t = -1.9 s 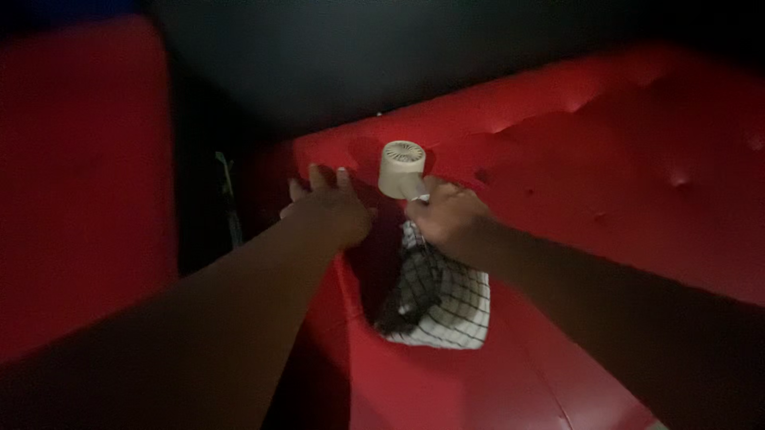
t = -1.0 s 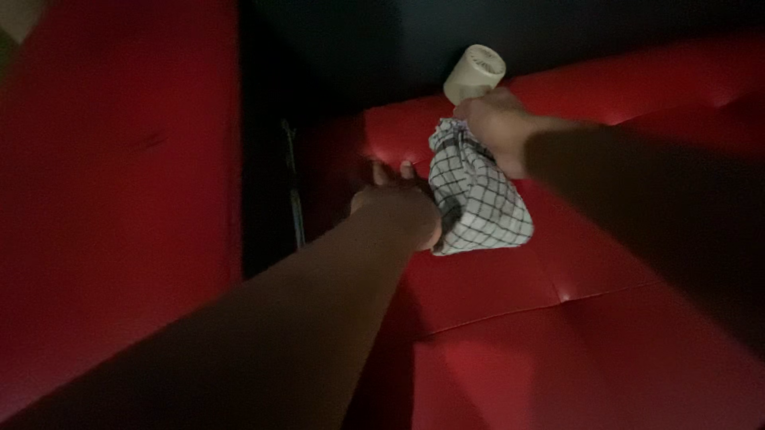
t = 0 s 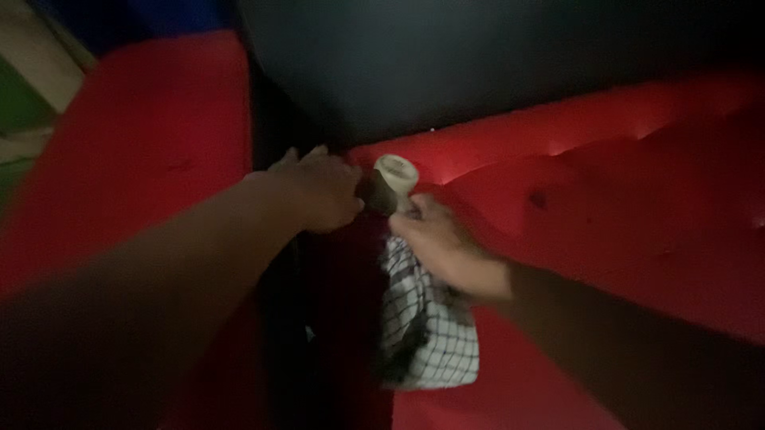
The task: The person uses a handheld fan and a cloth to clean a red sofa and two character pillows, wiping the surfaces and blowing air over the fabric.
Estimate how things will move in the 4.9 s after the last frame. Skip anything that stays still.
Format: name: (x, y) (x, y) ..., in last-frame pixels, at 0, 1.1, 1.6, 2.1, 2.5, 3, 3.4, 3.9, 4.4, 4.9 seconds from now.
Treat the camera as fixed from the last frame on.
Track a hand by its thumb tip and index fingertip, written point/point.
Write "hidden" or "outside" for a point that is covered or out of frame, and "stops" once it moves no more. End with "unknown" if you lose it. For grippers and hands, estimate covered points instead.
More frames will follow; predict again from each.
beige handheld fan: (393, 185) (333, 144) (329, 169) (330, 169) (322, 193) (303, 230) (316, 267) (336, 309) (436, 267) (471, 288)
white checkered cloth: (427, 325) (367, 252) (369, 277) (366, 278) (376, 301) (395, 351) (437, 386) (480, 422) (510, 429) outside
left hand: (362, 205)/(351, 175) (287, 151)/(283, 120) (298, 158)/(293, 132) (291, 154)/(291, 139) (294, 158)/(293, 136) (260, 134)/(254, 121) (300, 175)/(279, 155) (353, 243)/(349, 219) (380, 258)/(373, 262) (410, 286)/(405, 256)
right hand: (402, 222)/(408, 220) (347, 155)/(347, 172) (341, 197)/(365, 185) (340, 192)/(361, 187) (338, 217)/(344, 227) (342, 266)/(337, 263) (355, 292)/(368, 255) (393, 359)/(394, 334) (463, 314)/(472, 277) (521, 350)/(509, 342)

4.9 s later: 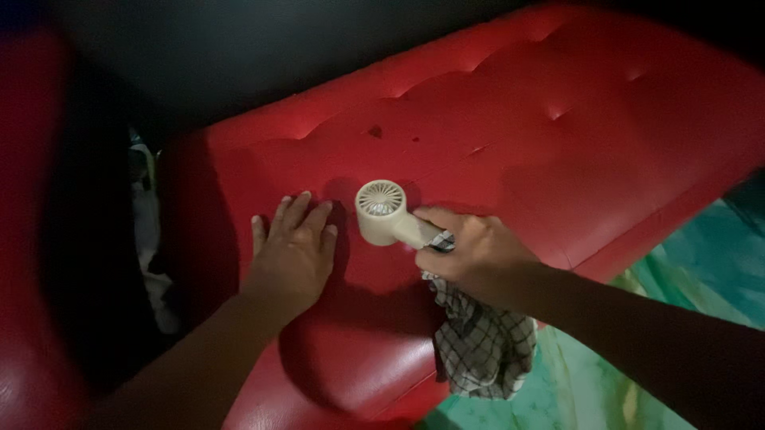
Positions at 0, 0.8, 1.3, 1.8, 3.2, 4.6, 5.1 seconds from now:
beige handheld fan: (385, 216) (324, 221) (340, 183) (367, 181) (411, 172) (432, 246) (526, 166)
white checkered cloth: (482, 344) (437, 355) (424, 335) (428, 343) (456, 334) (460, 355) (494, 296)
left hand: (330, 229)/(323, 204) (273, 226)/(266, 194) (271, 233)/(242, 171) (308, 239)/(302, 206) (268, 232)/(277, 205) (341, 237)/(352, 181) (373, 262)/(367, 194)
right hand: (438, 261)/(426, 256) (370, 280)/(364, 224) (362, 237)/(386, 191) (394, 248)/(407, 192) (431, 243)/(452, 185) (439, 303)/(457, 261) (510, 215)/(535, 187)

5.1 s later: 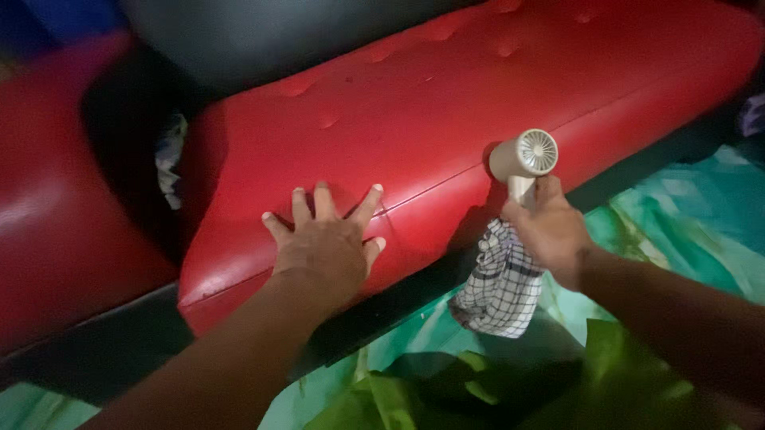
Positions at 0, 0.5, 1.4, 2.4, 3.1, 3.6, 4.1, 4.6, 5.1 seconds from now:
beige handheld fan: (524, 161) (511, 166) (417, 183) (417, 36) outside outside outside outside outside
white checkered cloth: (498, 284) (505, 287) (467, 311) (500, 230) outside outside outside outside outside
left hand: (381, 243)/(376, 186) (428, 224)/(427, 169) (383, 219)/(378, 171) (385, 122)/(350, 40) outside outside outside outside outside
right hand: (510, 206)/(535, 182) (502, 215)/(522, 185) (428, 235)/(441, 191) (430, 104)/(457, 56) outside outside outside outside outside

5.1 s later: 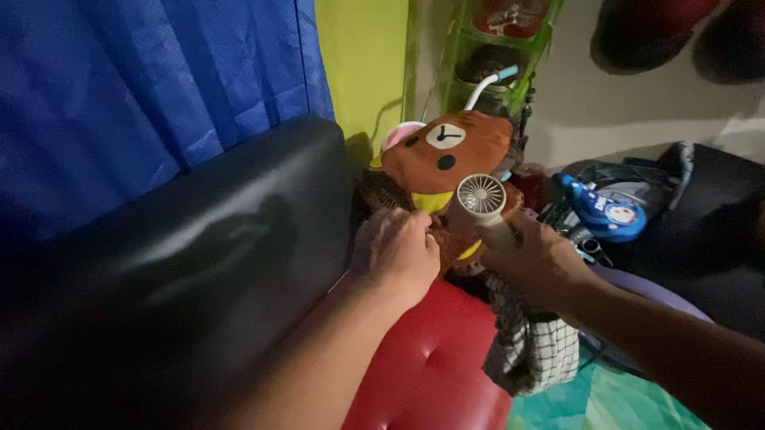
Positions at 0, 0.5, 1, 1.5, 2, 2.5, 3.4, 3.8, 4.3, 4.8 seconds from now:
beige handheld fan: (483, 207) (473, 204) (466, 205) (459, 212) (462, 194) (470, 171) (434, 270) (510, 289) (463, 342) (509, 292)
white checkered cloth: (531, 340) (528, 307) (510, 292) (501, 301) (503, 280) (499, 277) outside outside outside outside
brown bear-face pillow with yellow ears: (446, 155) (446, 155) (446, 155) (438, 181) (437, 176) (424, 171) (393, 230) (413, 273) (413, 311) (392, 336)
left hand: (431, 231)/(427, 219) (434, 230)/(428, 224) (432, 238)/(410, 231) (409, 237)/(397, 252) (406, 222)/(391, 241) (411, 184)/(418, 181) (381, 232)/(390, 230) (395, 281)/(422, 256) (383, 298)/(399, 279) (365, 339)/(388, 286)
right hand: (481, 255)/(500, 234) (483, 246)/(489, 222) (470, 243)/(471, 225) (466, 247)/(470, 241) (466, 227)/(470, 215) (476, 215)/(473, 206) (447, 334)/(459, 273) (502, 350)/(532, 311) (477, 429)/(489, 370) (520, 374)/(498, 336)

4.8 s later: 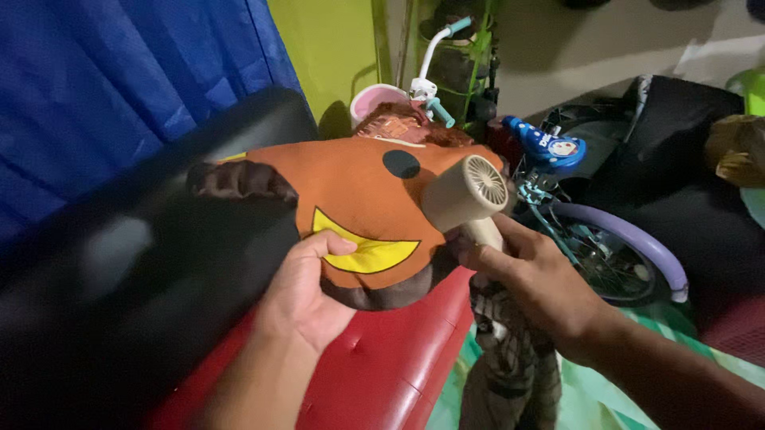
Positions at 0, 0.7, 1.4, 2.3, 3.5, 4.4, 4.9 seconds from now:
beige handheld fan: (466, 198) (462, 206) (505, 178) (562, 125) (411, 216) (444, 190) (413, 226)
white checkered cloth: (512, 364) (524, 367) (538, 345) (566, 304) (511, 370) (507, 359) (499, 380)
brown bear-face pillow with yellow ears: (356, 203) (353, 206) (358, 171) (366, 172) (369, 164) (372, 164) (382, 172)
left hand: (346, 242)/(363, 204) (326, 191)/(354, 190) (337, 211)/(357, 198) (343, 221)/(367, 208) (363, 181)/(376, 176) (377, 190)/(400, 182) (357, 162)/(371, 170)
right hand: (477, 259)/(462, 240) (466, 269)/(468, 243) (504, 233)/(524, 184) (547, 167)/(550, 164) (421, 279)/(430, 216) (457, 251)/(471, 191) (436, 287)/(440, 221)

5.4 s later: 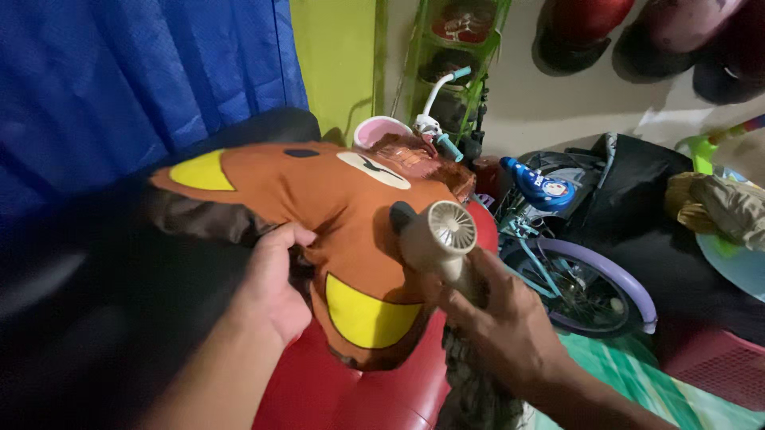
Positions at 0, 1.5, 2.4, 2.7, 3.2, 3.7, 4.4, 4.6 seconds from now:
beige handheld fan: (440, 240) (480, 213) (425, 225) (373, 272) (430, 230) (381, 239) (441, 208) (402, 205)
white checkered cloth: (482, 388) (477, 373) (471, 383) (443, 410) (467, 380) (420, 381) (470, 346) (449, 363)
brown bear-face pillow with yellow ears: (335, 225) (333, 231) (341, 233) (347, 224) (339, 234) (339, 217) (305, 247) (312, 246)
left hand: (313, 230)/(331, 217) (282, 246)/(311, 219) (300, 246)/(329, 220) (304, 243)/(330, 228) (321, 253)/(343, 238) (318, 243)/(338, 231) (244, 260)/(269, 242) (255, 259)/(280, 238)
right hand: (440, 292)/(458, 263) (468, 251)/(488, 238) (427, 286)/(433, 249) (396, 334)/(391, 286) (428, 280)/(442, 232) (397, 309)/(410, 270) (432, 242)/(442, 232) (406, 256)/(428, 209)

